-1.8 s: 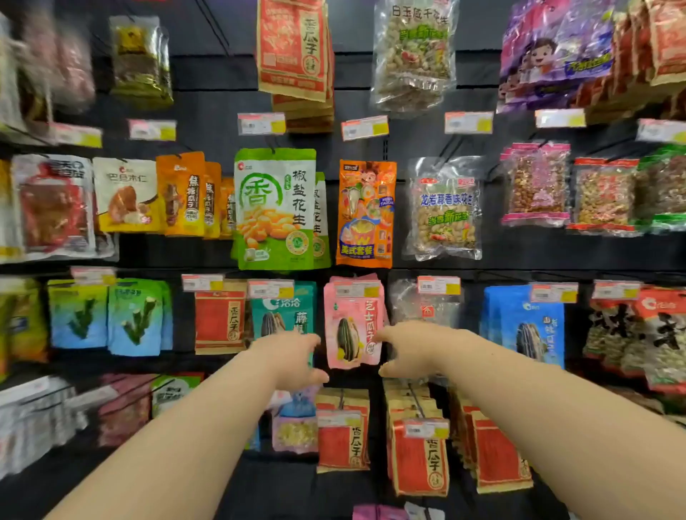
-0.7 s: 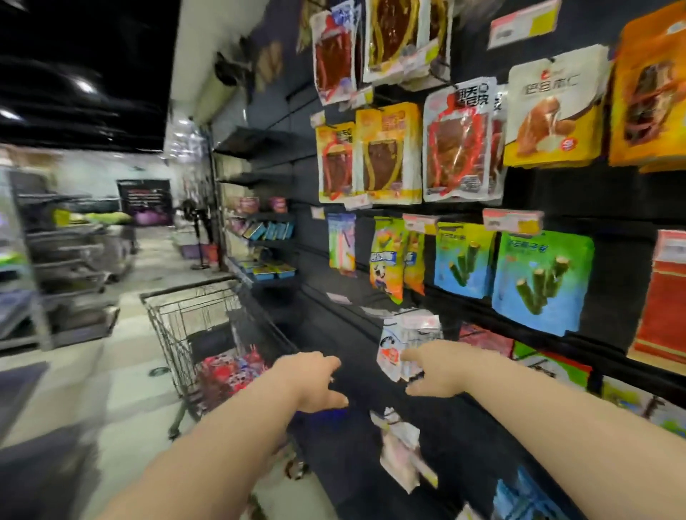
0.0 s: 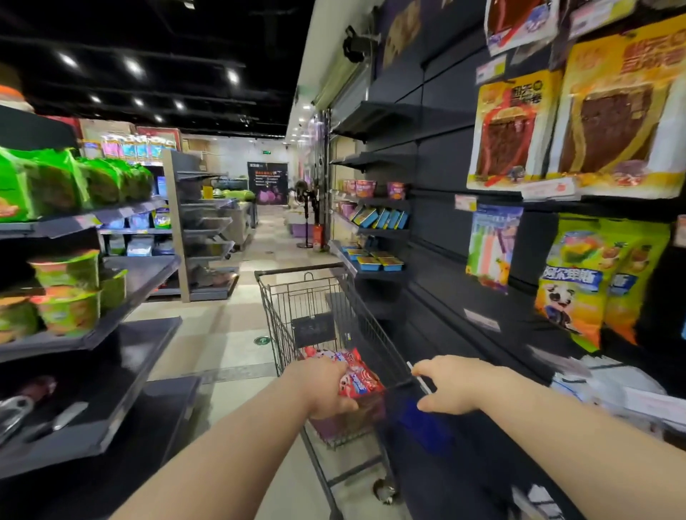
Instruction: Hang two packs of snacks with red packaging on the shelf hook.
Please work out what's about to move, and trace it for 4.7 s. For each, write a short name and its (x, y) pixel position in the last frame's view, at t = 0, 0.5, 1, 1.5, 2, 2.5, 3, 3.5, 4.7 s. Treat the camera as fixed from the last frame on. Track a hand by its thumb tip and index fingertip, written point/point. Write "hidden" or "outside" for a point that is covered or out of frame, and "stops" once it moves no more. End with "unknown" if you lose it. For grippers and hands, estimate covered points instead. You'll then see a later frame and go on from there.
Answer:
red Alpenliebe lollipop bag: (359, 378) (359, 378) (359, 378) (359, 378) (359, 378) (359, 378) (347, 375) (346, 376) (369, 338)
red Alpenliebe lollipop bag: (330, 357) (330, 357) (330, 357) (330, 357) (330, 357) (330, 357) (334, 355) (332, 361) (355, 329)
left hand: (357, 400)/(346, 356) (293, 339)/(293, 313) (300, 317)/(297, 303) (327, 313)/(324, 304) (341, 322)/(342, 315) (332, 337)/(337, 330) (333, 350)/(334, 350) (335, 354)/(333, 355) (356, 327)/(359, 326)
right hand: (414, 399)/(407, 364) (330, 332)/(336, 313) (328, 315)/(332, 306) (354, 311)/(356, 303) (362, 327)/(370, 323) (351, 352)/(359, 355) (344, 375)/(357, 381) (348, 371)/(357, 391) (370, 346)/(378, 351)

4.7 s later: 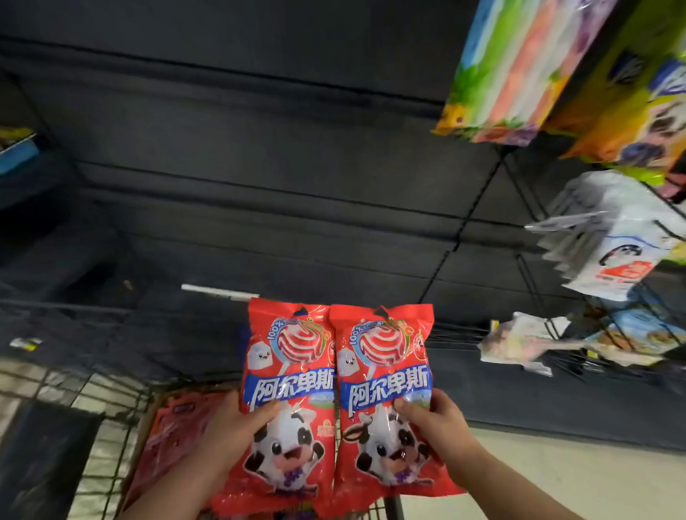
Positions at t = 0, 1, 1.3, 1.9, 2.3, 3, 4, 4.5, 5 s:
red Alpenliebe lollipop bag: (386, 402) (608, 354) (598, 328) (576, 297) (542, 263) (623, 189) stops
red Alpenliebe lollipop bag: (287, 405) (444, 349) (425, 349) (425, 349) (448, 354) (486, 359) (508, 325) (496, 305) (484, 287)
left hand: (291, 404)/(284, 387) (488, 359)/(439, 343) (454, 350)/(425, 346) (452, 347)/(427, 339) (473, 347)/(465, 339) (516, 358)/(497, 344) (536, 325)/(523, 314) (521, 302)/(498, 293) (499, 290)/(474, 275)
right hand: (393, 409)/(402, 396) (591, 355)/(592, 347) (578, 329)/(582, 323) (556, 301)/(562, 301) (528, 273)/(532, 272) (554, 342)/(534, 328) (571, 322)/(560, 299) (549, 295)/(549, 280) (527, 282)/(529, 265)

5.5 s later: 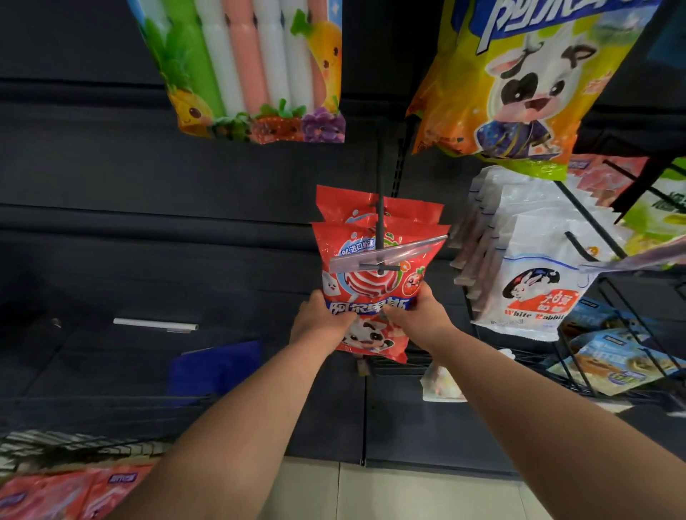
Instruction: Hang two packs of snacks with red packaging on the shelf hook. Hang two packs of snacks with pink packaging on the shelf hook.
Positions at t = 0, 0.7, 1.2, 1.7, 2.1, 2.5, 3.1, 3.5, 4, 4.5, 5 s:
pink bubble candy pack: (116, 488) (116, 488) (116, 488) (116, 488) (116, 488) (116, 488) outside outside outside outside outside
pink bubble candy pack: (41, 499) (41, 499) (41, 499) (41, 499) (41, 499) (41, 499) outside outside outside (7, 518) outside
left hand: (357, 312)/(333, 299) (304, 381)/(284, 317) outside/(79, 451) outside outside outside outside outside outside outside/(5, 490) outside
right hand: (383, 307)/(400, 282) (365, 378)/(376, 311) (231, 465)/(226, 382) outside/(143, 482) outside outside outside outside outside outside outside

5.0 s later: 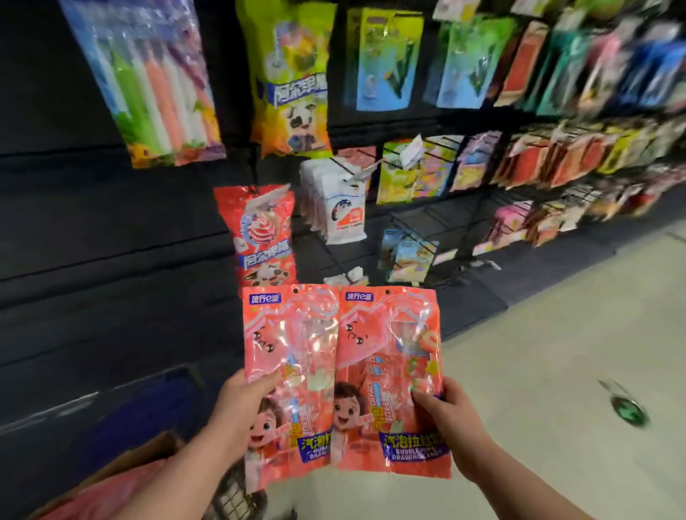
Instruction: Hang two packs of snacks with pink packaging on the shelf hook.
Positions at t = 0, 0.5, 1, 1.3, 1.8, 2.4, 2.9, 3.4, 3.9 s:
pink bubble candy pack: (389, 381) (578, 392) (647, 341) (608, 283) (527, 243) (474, 213) (449, 207) (452, 205) (427, 203)
pink bubble candy pack: (289, 384) (465, 376) (534, 314) (517, 268) (466, 243) (439, 238) (429, 245) (423, 242) (420, 245)
left hand: (287, 374)/(283, 367) (455, 365)/(449, 357) (522, 307)/(520, 304) (508, 261)/(505, 260) (458, 239)/(454, 240) (427, 245)/(421, 242) (418, 253)/(407, 256) (407, 247)/(399, 251) (404, 253)/(396, 255)
right hand: (412, 392)/(414, 385) (601, 406)/(608, 401) (662, 349)/(667, 346) (621, 292)/(626, 292) (541, 243)/(540, 248) (477, 210)/(475, 212) (451, 205)/(450, 208) (451, 207)/(454, 207) (431, 201)/(428, 207)

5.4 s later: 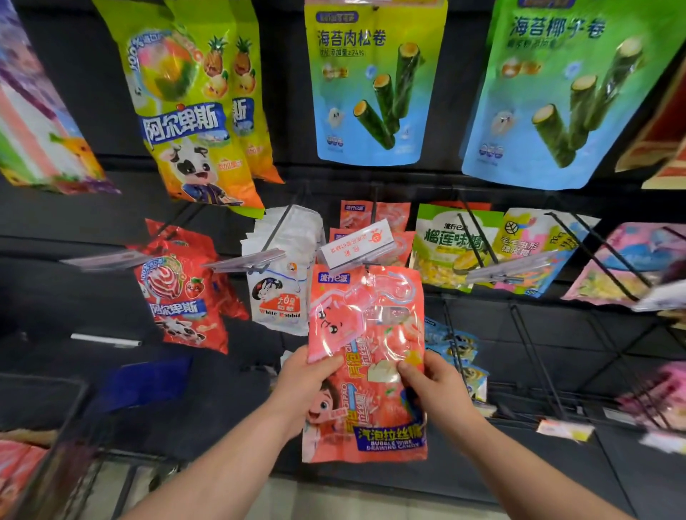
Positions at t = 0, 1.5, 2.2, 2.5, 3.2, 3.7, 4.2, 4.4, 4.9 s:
pink bubble candy pack: (366, 365) (373, 294) (374, 284) stops
left hand: (344, 357)/(346, 353) (350, 300)/(340, 297) (339, 386)/(319, 332) (282, 441)/(258, 381) outside outside outside outside outside
right hand: (398, 361)/(396, 361) (393, 312)/(409, 310) (384, 381)/(376, 330) (341, 428)/(329, 374) outside outside outside outside outside

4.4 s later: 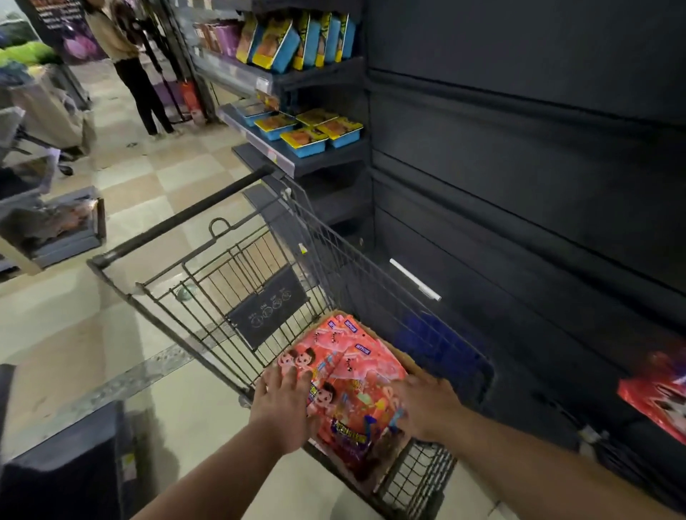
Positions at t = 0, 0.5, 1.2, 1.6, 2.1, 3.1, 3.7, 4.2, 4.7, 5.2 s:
pink bubble candy pack: (359, 399) (359, 399) (357, 391) (358, 403) (366, 397) (424, 403) outside hidden hidden hidden
pink bubble candy pack: (319, 354) (319, 354) (319, 354) (327, 357) (327, 363) (373, 343) outside outside outside outside
left hand: (322, 407)/(307, 360) (327, 374)/(326, 336) (311, 357)/(316, 331) (326, 353)/(325, 337) (321, 360)/(319, 356) (363, 334)/(363, 332) (460, 500)/(459, 495) outside outside outside
right hand: (393, 415)/(383, 374) (395, 395)/(397, 369) (355, 406)/(376, 399) (357, 409)/(386, 406) (364, 398)/(368, 406) (424, 414)/(428, 414) outside unknown

